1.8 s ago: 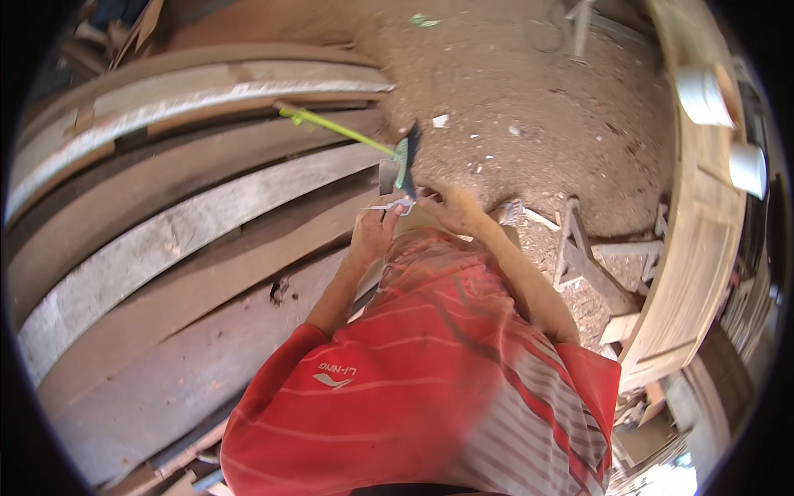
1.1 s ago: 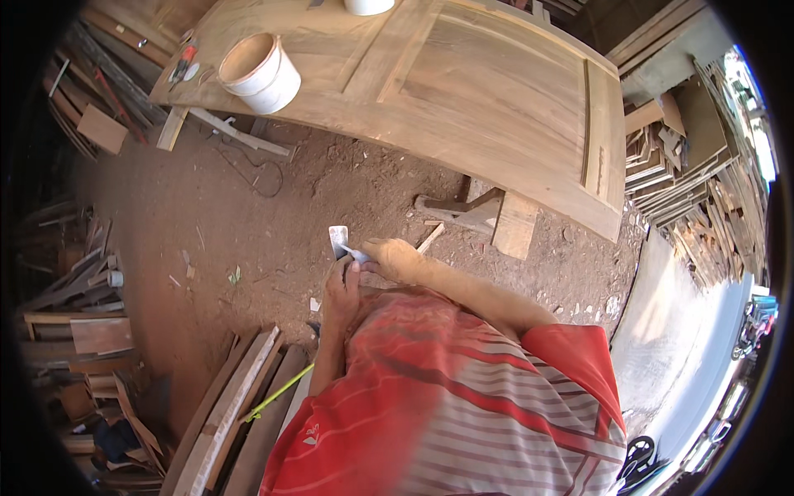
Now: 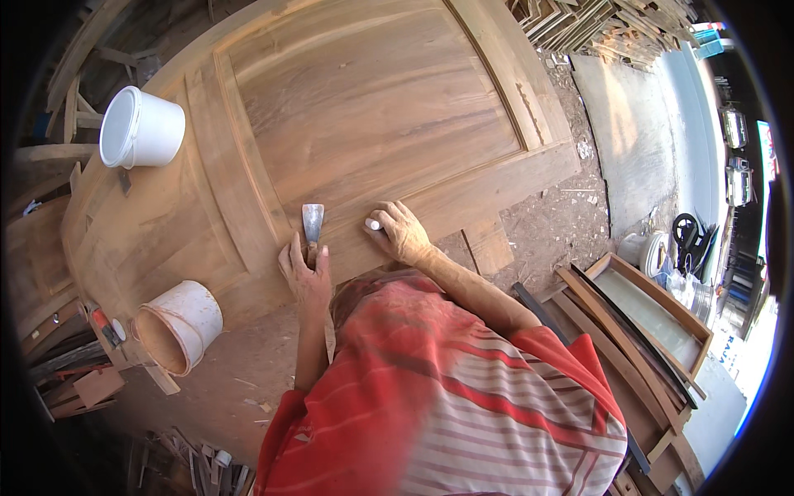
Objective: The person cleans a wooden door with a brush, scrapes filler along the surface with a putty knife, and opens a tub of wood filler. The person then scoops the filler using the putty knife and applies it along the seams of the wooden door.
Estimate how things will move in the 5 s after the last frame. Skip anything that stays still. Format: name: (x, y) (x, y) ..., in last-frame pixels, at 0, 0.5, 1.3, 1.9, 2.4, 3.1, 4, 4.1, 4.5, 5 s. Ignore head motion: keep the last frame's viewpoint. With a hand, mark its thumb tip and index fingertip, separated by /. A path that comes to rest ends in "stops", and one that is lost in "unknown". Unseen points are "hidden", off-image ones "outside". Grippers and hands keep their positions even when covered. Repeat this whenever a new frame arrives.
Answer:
metal putty knife with wooden handle: (311, 239) (311, 243) (311, 243) (321, 236) (554, 168) (548, 154) (544, 137) (543, 138) (539, 130) (530, 105)
small white glue bottle: (373, 224) (370, 225) (396, 143) stops
open orange-stained white bucket: (179, 326) (179, 326) (179, 330) (175, 308) (269, 199) (282, 183) stops
left hand: (320, 250)/(293, 233) (191, 385)/(200, 368) (179, 361)/(178, 352) (173, 342)/(170, 332) (246, 244)/(243, 232) (430, 186)/(423, 180) stops
right hand: (371, 232)/(373, 218) (361, 232)/(367, 219) (388, 194)/(403, 179) (348, 259)/(324, 239) (552, 183)/(550, 168) (547, 173)/(542, 153) (546, 157)/(540, 136) (544, 156)/(538, 138) (540, 142)/(532, 126) (531, 116)/(524, 102)

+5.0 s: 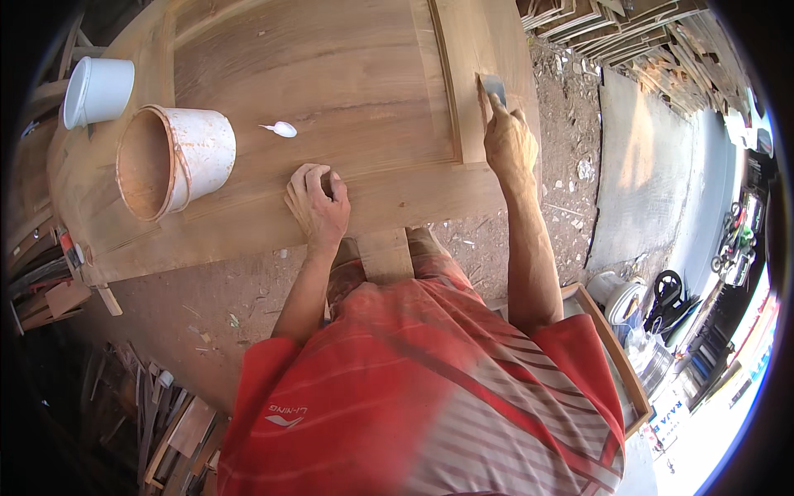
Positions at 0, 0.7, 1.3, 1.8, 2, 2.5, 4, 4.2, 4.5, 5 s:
metal putty knife with wooden handle: (498, 104) (500, 93) (493, 113) (483, 97) (456, 135) (439, 140) (470, 192) (484, 197) (465, 216) (458, 239)
open orange-stained white bucket: (175, 160) (175, 160) (175, 160) (175, 160) (175, 160) (175, 160) (167, 139) (146, 100) (148, 91) (148, 91)
white tub of wood filler: (101, 91) (101, 91) (101, 91) (101, 91) (101, 91) (101, 91) (101, 91) (101, 91) (101, 91) (126, 60)
round white plastic lid: (76, 93) (76, 93) (76, 93) (76, 93) (76, 93) (76, 93) (76, 93) (76, 93) (76, 93) (106, 61)
left hand: (335, 176)/(327, 168) (337, 171)/(328, 163) (338, 175)/(331, 168) (337, 176)/(331, 169) (340, 180)/(333, 172) (331, 185)/(326, 180) (158, 169)/(154, 163) (134, 119)/(133, 118) (101, 107)/(113, 102) (107, 93)/(103, 93)
right hand: (496, 118)/(495, 98) (498, 109)/(498, 93) (487, 135)/(495, 111) (478, 118)/(483, 95) (455, 154)/(457, 126) (441, 165)/(445, 128) (462, 209)/(476, 185) (467, 210)/(484, 193) (450, 231)/(474, 214) (428, 246)/(457, 233)

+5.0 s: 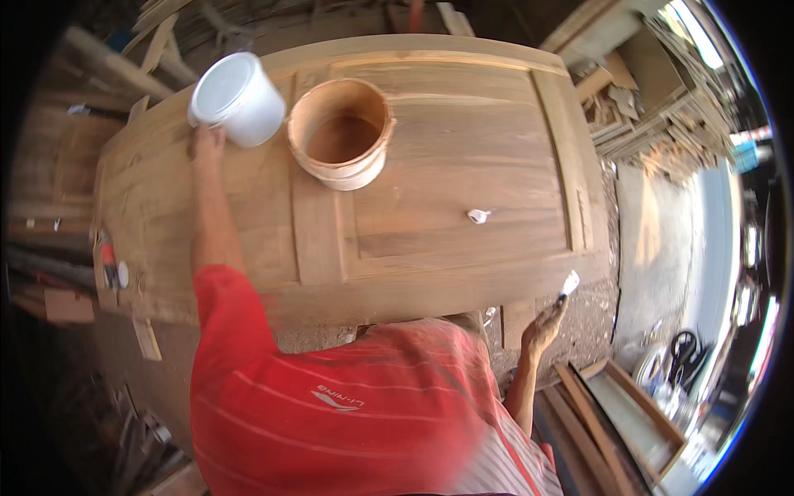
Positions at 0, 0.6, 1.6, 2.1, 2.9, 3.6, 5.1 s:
metal putty knife with wooden handle: (562, 298) (543, 295) (568, 282) (578, 276) (593, 270) (583, 282) (545, 304)
white tub of wood filler: (239, 100) (224, 117) (340, 306) (493, 273) (461, 266) (468, 259) (479, 257)
round white plastic lid: (223, 88) (205, 104) (309, 301) (481, 267) (470, 265) (492, 263) (512, 280)
left hand: (214, 125)/(205, 123) (174, 108)/(187, 109) (214, 319)/(251, 293) (466, 299)/(478, 265) (443, 302)/(406, 294) (511, 282)/(452, 232) (510, 281)/(487, 244)
right hand: (546, 304)/(561, 293) (536, 309)/(555, 297) (564, 301)/(576, 280) (573, 295)/(585, 273) (581, 292)/(590, 272) (588, 291)/(586, 274) (549, 305)/(538, 314)

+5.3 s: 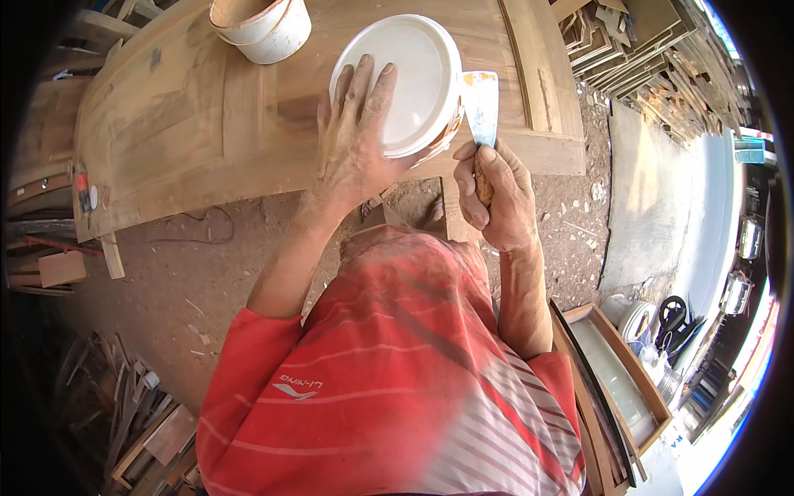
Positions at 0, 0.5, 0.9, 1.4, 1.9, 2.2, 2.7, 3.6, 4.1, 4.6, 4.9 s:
metal putty knife with wooden handle: (484, 141) (430, 93) (390, 110) (390, 103) (387, 90) (366, 111) (439, 89) (550, 164) (533, 151) (538, 153) (545, 155)
round white plastic lid: (396, 86) (311, 64) (336, 66) (346, 72) (336, 65) (305, 69) (306, 63) (392, 96) (399, 98) stops
left hand: (421, 136)/(385, 66) (309, 100)/(322, 84) (329, 106)/(333, 84) (335, 110)/(335, 79) (324, 101)/(331, 80) (298, 105)/(311, 90) (297, 99)/(299, 89) (397, 131)/(367, 87) (396, 132)/(374, 87) (397, 129)/(374, 86) (394, 120)/(373, 82)
right hand: (491, 145)/(465, 153) (444, 100)/(430, 65) (417, 107)/(419, 110) (408, 101)/(410, 105) (409, 98)/(404, 100) (394, 103)/(396, 107) (447, 99)/(446, 101) (551, 171)/(548, 158) (534, 167)/(532, 148) (539, 169)/(538, 152) (549, 166)/(549, 150)

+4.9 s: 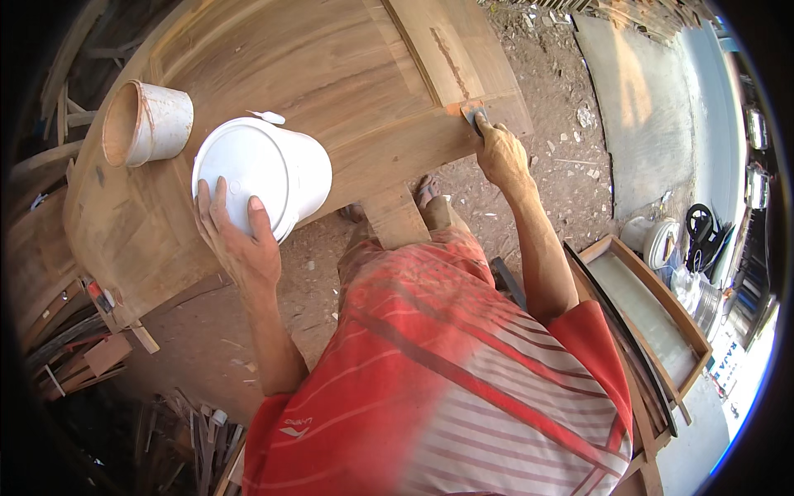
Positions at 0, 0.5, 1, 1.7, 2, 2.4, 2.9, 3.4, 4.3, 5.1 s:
metal putty knife with wooden handle: (476, 123) (483, 120) (511, 110) (514, 113) (519, 101) (519, 114) (512, 113) (504, 125) (469, 128) (453, 131)
left hand: (254, 201)/(221, 176) (245, 201)/(218, 176) (235, 204)/(214, 181) (228, 208)/(210, 185) (229, 209)/(212, 186) (226, 209)/(210, 187) (224, 210)/(210, 187) (225, 212)/(211, 189) (233, 208)/(215, 185) (234, 207)/(215, 183)
right hand: (484, 135)/(480, 114) (490, 130)/(485, 112) (516, 119)/(514, 100) (518, 124)/(515, 104) (521, 121)/(518, 101) (521, 122)/(519, 101) (515, 119)/(510, 105) (505, 131)/(504, 111) (480, 139)/(469, 121) (455, 144)/(456, 122)

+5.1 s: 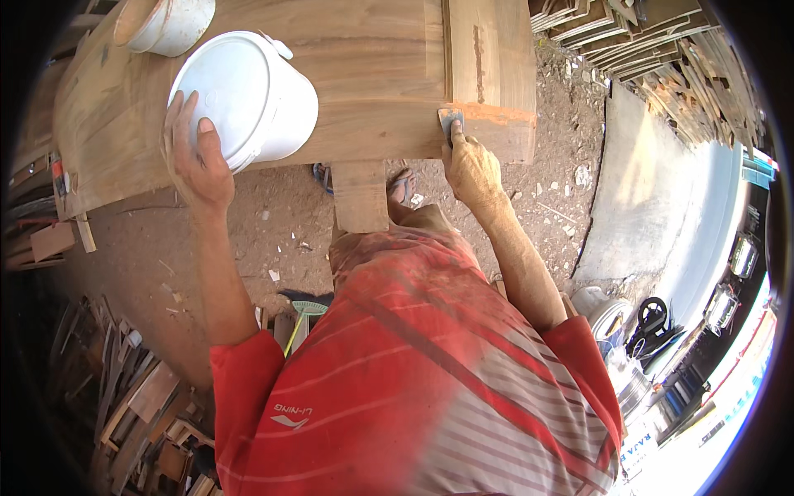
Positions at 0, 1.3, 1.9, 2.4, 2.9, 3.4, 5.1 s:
metal putty knife with wooden handle: (453, 133) (478, 124) (526, 177) (517, 192) (518, 188) (486, 168) (497, 181)
left hand: (203, 122)/(196, 91) (202, 123)/(196, 93) (192, 127)/(191, 96) (195, 125)/(193, 94) (198, 123)/(195, 92) (198, 122)/(196, 91) (203, 103)/(194, 86)
right hand: (450, 145)/(460, 125) (494, 141)/(487, 125) (520, 187)/(530, 167) (510, 203)/(518, 186) (518, 194)/(523, 180) (480, 180)/(491, 159) (494, 187)/(488, 182)

